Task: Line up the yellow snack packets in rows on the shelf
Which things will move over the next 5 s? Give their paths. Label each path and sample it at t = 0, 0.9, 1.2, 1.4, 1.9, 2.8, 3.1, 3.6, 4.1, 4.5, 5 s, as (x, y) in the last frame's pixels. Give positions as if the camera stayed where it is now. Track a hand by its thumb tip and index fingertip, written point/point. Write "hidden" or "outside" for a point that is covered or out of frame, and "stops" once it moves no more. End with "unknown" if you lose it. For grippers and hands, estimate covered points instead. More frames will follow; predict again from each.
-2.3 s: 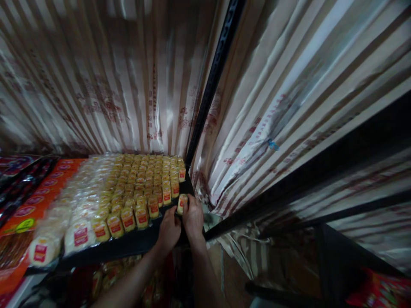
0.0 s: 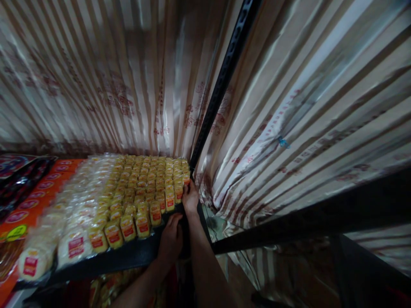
yellow snack packet with red label: hidden hidden hidden hidden hidden hidden hidden hidden hidden (152, 280) (152, 266)
left hand: (179, 226)/(184, 216) (178, 229)/(184, 217) (178, 232)/(185, 218) (170, 250)/(180, 242) outside/(138, 302) unknown
right hand: (187, 185)/(189, 179) (193, 186)/(193, 179) (193, 202)/(194, 194) (190, 227)/(191, 213) (148, 281)/(142, 278) unknown

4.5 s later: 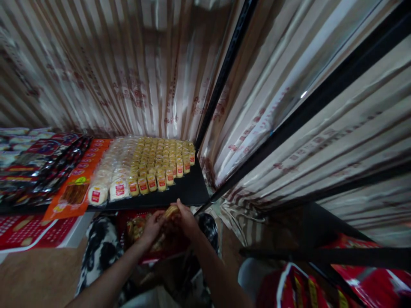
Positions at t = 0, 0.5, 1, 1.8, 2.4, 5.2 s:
yellow snack packet with red label: (171, 211) (172, 200) (183, 182) (195, 161) stops
left hand: (168, 215)/(167, 214) (171, 203)/(168, 201) (182, 182)/(184, 176) (191, 175)/(192, 171) (189, 176)/(190, 172) unknown
right hand: (176, 200)/(171, 206) (177, 196)/(175, 200) (185, 188)/(187, 178) (193, 164)/(198, 161) (195, 165)/(196, 161) unknown

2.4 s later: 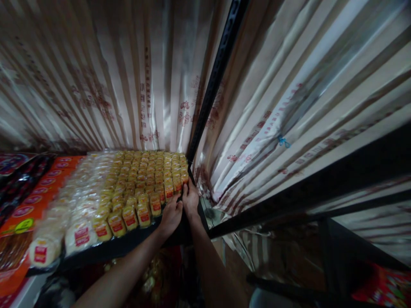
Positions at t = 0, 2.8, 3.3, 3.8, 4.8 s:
yellow snack packet with red label: hidden hidden hidden (154, 265) (165, 229)

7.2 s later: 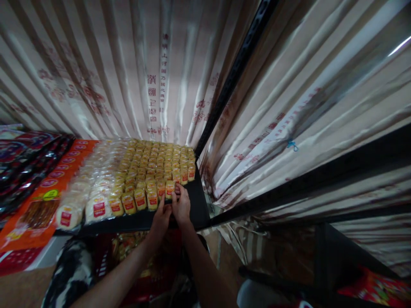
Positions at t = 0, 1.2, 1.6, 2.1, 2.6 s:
left hand: (171, 205)/(163, 195) (148, 220)/(156, 203) (150, 218)/(157, 202) stops

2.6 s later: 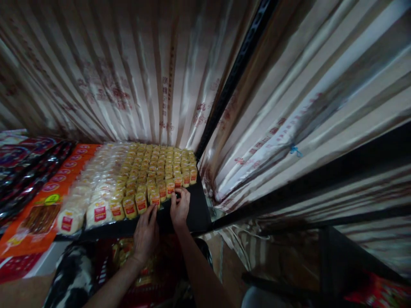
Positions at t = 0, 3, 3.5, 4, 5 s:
yellow snack packet with red label: hidden hidden (146, 252) (155, 245) (177, 204)
right hand: (176, 193)/(175, 189) (146, 265)/(140, 258) unknown

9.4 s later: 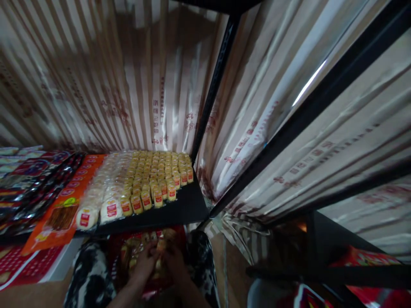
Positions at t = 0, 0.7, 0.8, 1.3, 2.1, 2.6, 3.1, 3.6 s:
yellow snack packet with red label: (161, 246) (187, 207) (187, 201) (180, 186) stops
left hand: (159, 249)/(159, 242) (177, 217)/(178, 206) (176, 215)/(179, 204) (173, 210)/(176, 198) (170, 213)/(175, 198) stops
right hand: (160, 247)/(161, 244) (188, 209)/(188, 201) (189, 203)/(189, 196) (182, 188)/(182, 182) (180, 187)/(181, 186) (179, 187)/(182, 185) (177, 187)/(181, 186) (180, 186)/(182, 185)

